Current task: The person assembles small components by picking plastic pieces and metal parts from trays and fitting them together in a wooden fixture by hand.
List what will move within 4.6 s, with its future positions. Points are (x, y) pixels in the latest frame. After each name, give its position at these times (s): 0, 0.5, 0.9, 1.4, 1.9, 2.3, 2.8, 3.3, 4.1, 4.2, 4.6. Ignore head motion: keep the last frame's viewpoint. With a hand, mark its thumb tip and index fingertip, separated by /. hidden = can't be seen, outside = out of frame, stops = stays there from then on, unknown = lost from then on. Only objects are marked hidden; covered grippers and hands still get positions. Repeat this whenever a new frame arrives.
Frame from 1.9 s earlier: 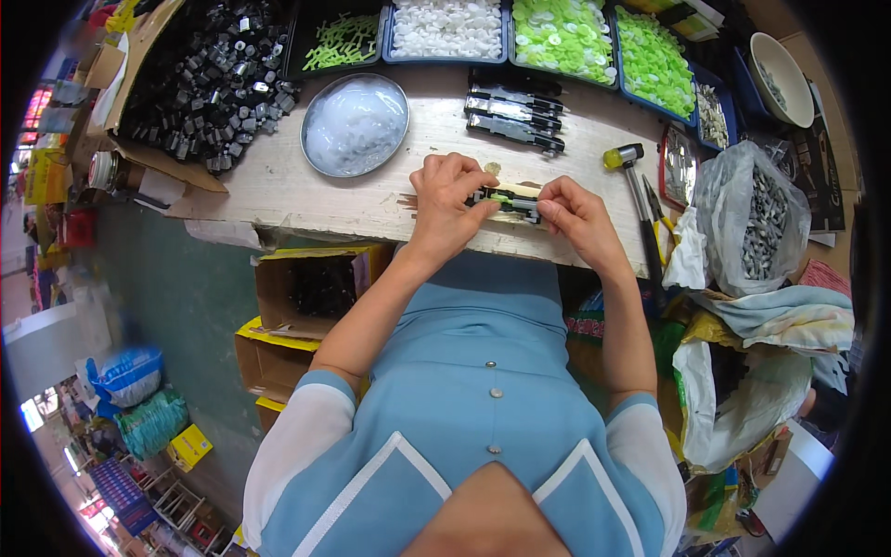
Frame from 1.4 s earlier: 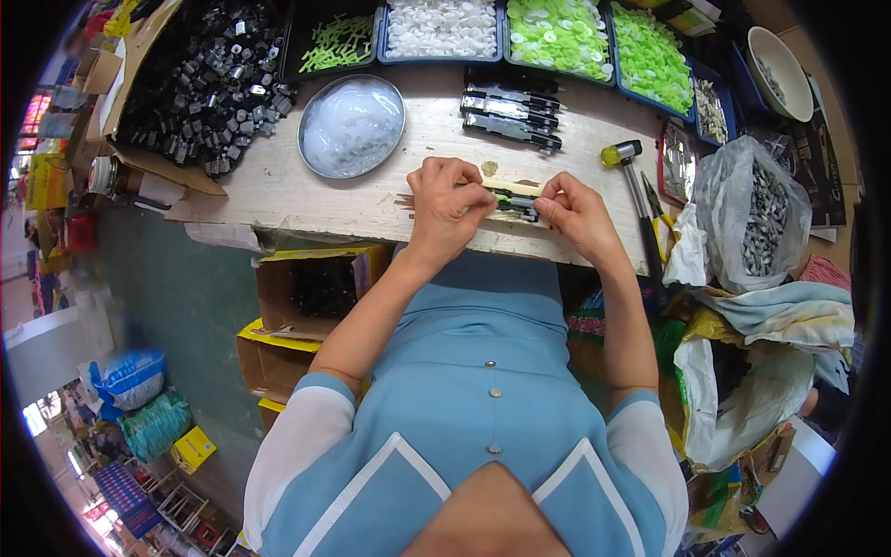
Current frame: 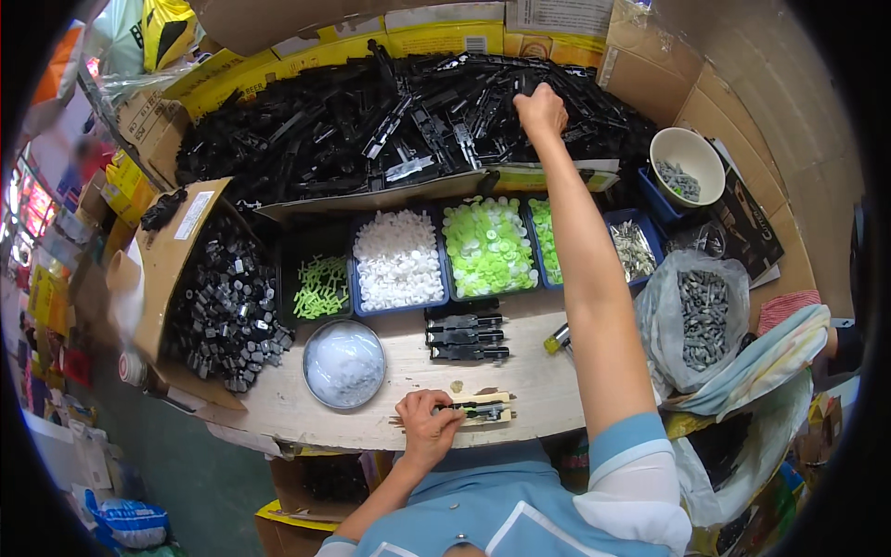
black plastic housing cover: (526, 92) (520, 209) (551, 369) (550, 376) (552, 371) (562, 367) (546, 369) (548, 377) (554, 374) (554, 381) (554, 372)
left hand: (462, 418)/(462, 416) (461, 411)/(461, 409) (462, 406)/(462, 405) (467, 410)/(466, 407) (470, 408)/(470, 405) (477, 403)/(478, 400) (464, 407)/(464, 404) (464, 411)/(463, 408) (468, 410)/(469, 404) stops
right hand: (525, 95)/(541, 91) (523, 227)/(517, 208) (549, 385)/(557, 365) (552, 391)/(561, 374) (553, 388)/(563, 370) (561, 381)/(570, 364) (549, 387)/(559, 370) (551, 393)/(560, 375) (550, 389)/(561, 371) stops

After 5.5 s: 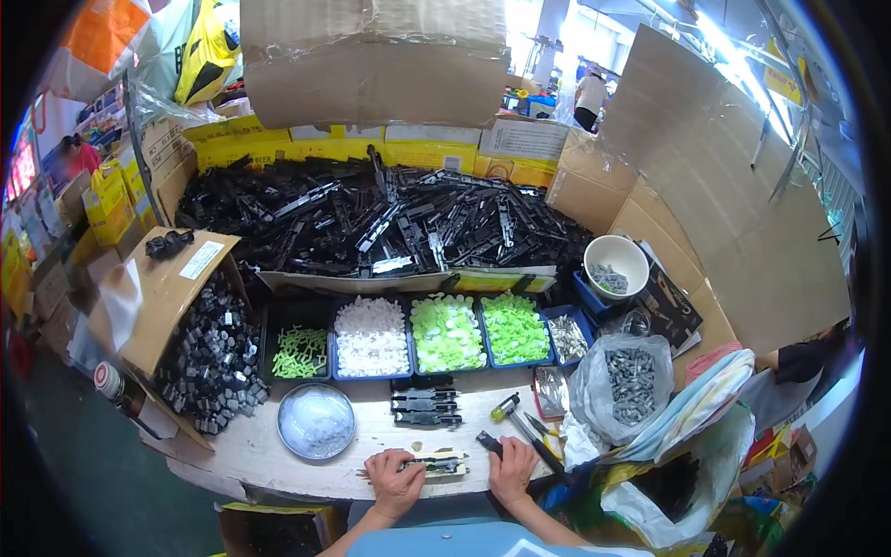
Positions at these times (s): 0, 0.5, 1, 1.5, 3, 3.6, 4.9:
yellow-faced mallet with black handle: (532, 439) (532, 439) (532, 439) (532, 439) (488, 477) (492, 474) (476, 457)
black plastic housing cover: (493, 446) (495, 444) (419, 463) (404, 464) (422, 465) stops
left hand: (423, 471)/(422, 468) (423, 470)/(422, 466) (395, 478)/(386, 456) (397, 471)/(392, 447) (393, 470)/(422, 461) (396, 470)/(424, 460) (400, 477)/(408, 460)
right hand: (494, 455)/(502, 442) (502, 452)/(507, 441) (437, 466)/(432, 450) (420, 465)/(412, 452) (478, 468)/(476, 458) (468, 469)/(472, 462) (440, 446)/(449, 445)

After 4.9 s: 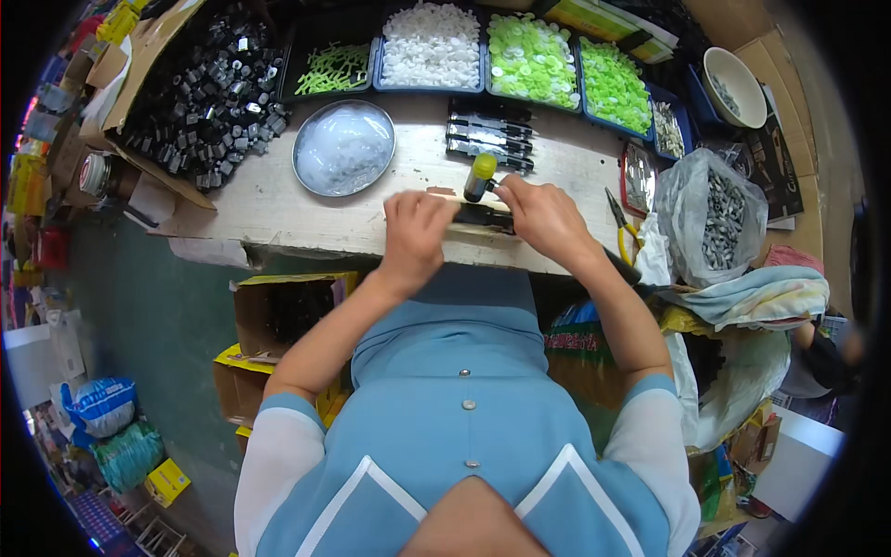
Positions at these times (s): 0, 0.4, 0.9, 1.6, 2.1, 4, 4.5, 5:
yellow-faced mallet with black handle: (550, 220) (518, 209) (602, 238) stops
black gearbox housing with gears: (479, 217) (479, 217) (491, 202) (511, 109) (518, 118) stops
black plastic housing cover: (479, 213) (479, 213) (489, 201) (510, 110) (518, 115) stops
small gray metal block: hidden hidden hidden hidden hidden hidden (405, 170) (379, 202)
left hand: (441, 232)/(456, 207) (470, 260)/(484, 238) (458, 209)/(475, 193) (465, 116)/(468, 108) (245, 182)/(242, 180) (378, 216)/(375, 193) (409, 186)/(403, 173) (379, 207)/(381, 198)
right hand: (503, 196)/(513, 198) (471, 196)/(480, 192) (586, 217)/(591, 201) (551, 19)/(545, 7) outside (504, 222)/(498, 211) (500, 221)/(494, 205) (498, 213)/(494, 205)

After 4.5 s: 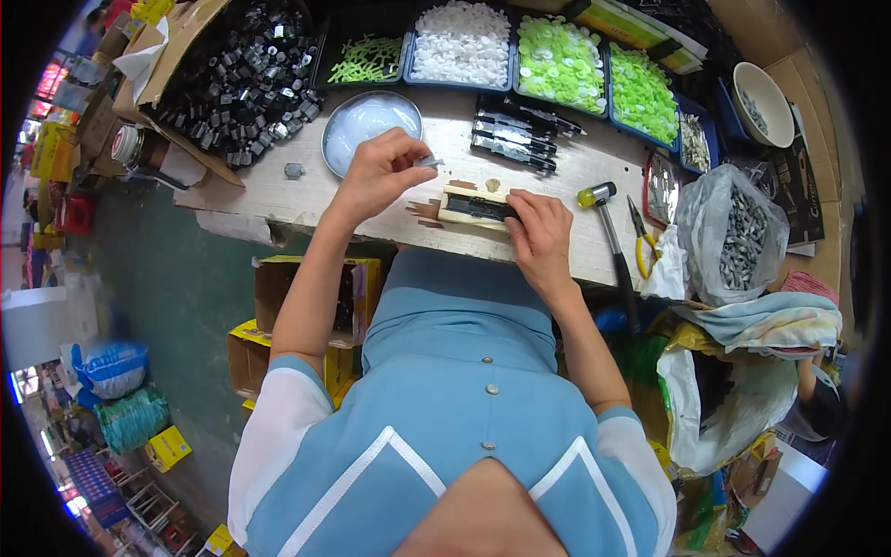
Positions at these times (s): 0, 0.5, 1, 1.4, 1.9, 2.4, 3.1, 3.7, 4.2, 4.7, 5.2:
long black plastic housing half: (483, 209) (488, 194) (585, 338) hidden hidden hidden hidden hidden hidden hidden hidden
long black plastic housing half: hidden hidden hidden hidden hidden hidden outside (496, 211) (490, 208) (501, 208) (501, 208)
small gray metal block: (429, 162) (401, 191) (423, 210) (423, 215) (422, 203) (417, 200) (415, 189) (430, 190) (461, 203) stops
left hand: (432, 177)/(426, 164) (401, 196)/(404, 187) (414, 213)/(419, 204) (415, 219)/(422, 205) (416, 209)/(420, 193) (422, 212)/(419, 189) (405, 193)/(413, 179) (417, 185)/(423, 177) (464, 201)/(463, 191) (458, 201)/(455, 199) (459, 197)/(456, 182)
right hand: (518, 219)/(514, 203) (517, 210)/(513, 202) (597, 335)/(584, 322) (591, 289)/(591, 289) (550, 321)/(553, 318) (516, 23)/(512, 17) outside (453, 230)/(461, 189) (509, 210)/(515, 185) (506, 210)/(509, 192) (523, 204)/(523, 189)

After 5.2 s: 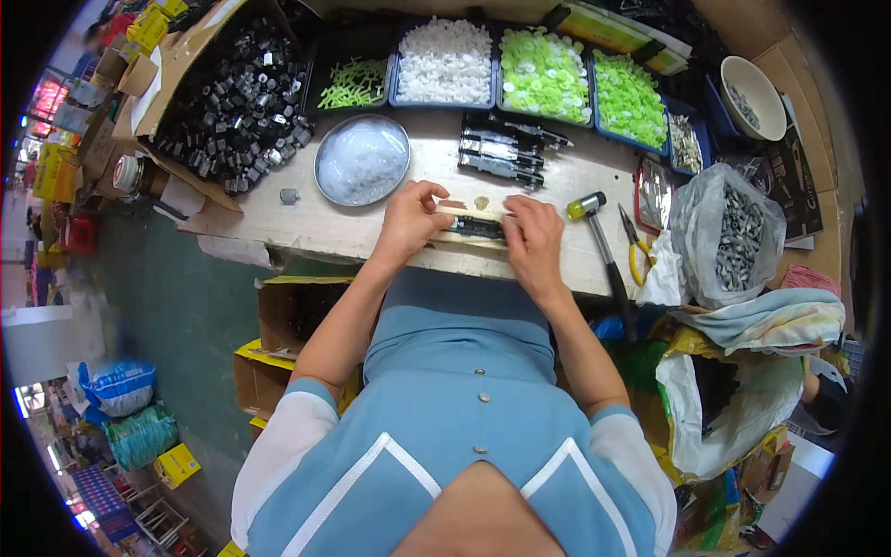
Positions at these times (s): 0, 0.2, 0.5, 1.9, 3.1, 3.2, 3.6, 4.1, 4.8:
thin metal axle pins: hidden hidden hidden (531, 218) (479, 232) (476, 230) (470, 224) (473, 217) (501, 208)
left hand: (450, 216)/(446, 201) (458, 141)/(449, 130) (465, 76)/(455, 62) (476, 235)/(481, 209) (474, 245)/(479, 207) (472, 242)/(477, 206) (465, 231)/(472, 216) (461, 220)/(463, 206) (465, 225)/(460, 209)
right hand: (512, 220)/(512, 205) (591, 195)/(589, 185) (648, 199)/(648, 194) (545, 213)/(545, 212) (484, 231)/(489, 230) (483, 230)/(486, 228) (479, 232)/(481, 225) (481, 225)/(483, 219) (508, 215)/(508, 211)

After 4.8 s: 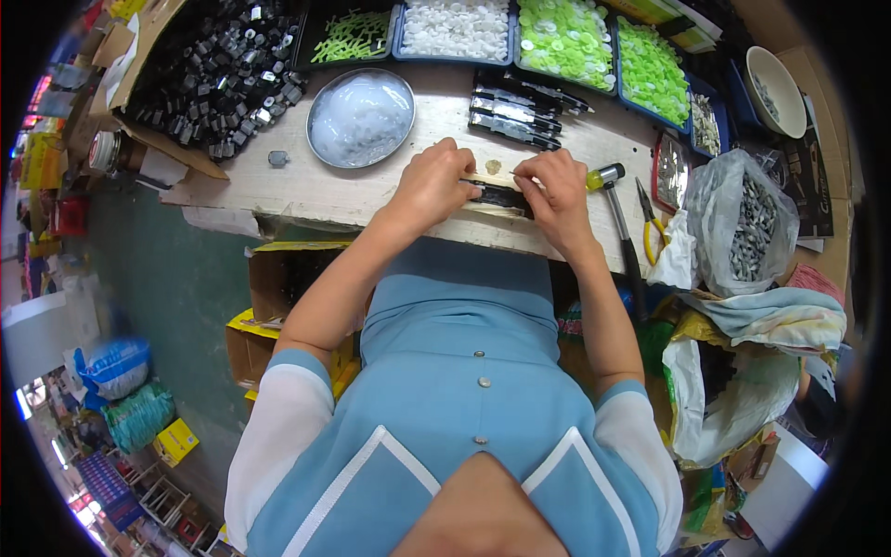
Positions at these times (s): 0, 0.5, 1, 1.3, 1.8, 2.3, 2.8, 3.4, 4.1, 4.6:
thin metal axle pins: (514, 174) (575, 178) (569, 175) (573, 168) (514, 179) (499, 189) (490, 193) (492, 193) hidden hidden
small green plastic gear: hidden hidden hidden (531, 37) (506, 185) (491, 198) (488, 201) (477, 192) hidden hidden
left hand: (472, 190)/(467, 173) (468, 194)/(466, 172) (525, 60)/(521, 55) (537, 42)/(534, 39) (502, 186)/(502, 179) (485, 199)/(487, 192) (480, 200)/(485, 196) (467, 193)/(475, 174) (478, 201)/(482, 185) (647, 103)/(641, 88)
right hand: (521, 182)/(521, 178) (580, 186)/(583, 183) (577, 183)/(580, 178) (580, 176)/(581, 171) (537, 185)/(527, 175) (525, 196)/(512, 188) (514, 200)/(498, 189) (503, 201)/(502, 198) (577, 187)/(575, 180) (662, 172)/(665, 173)

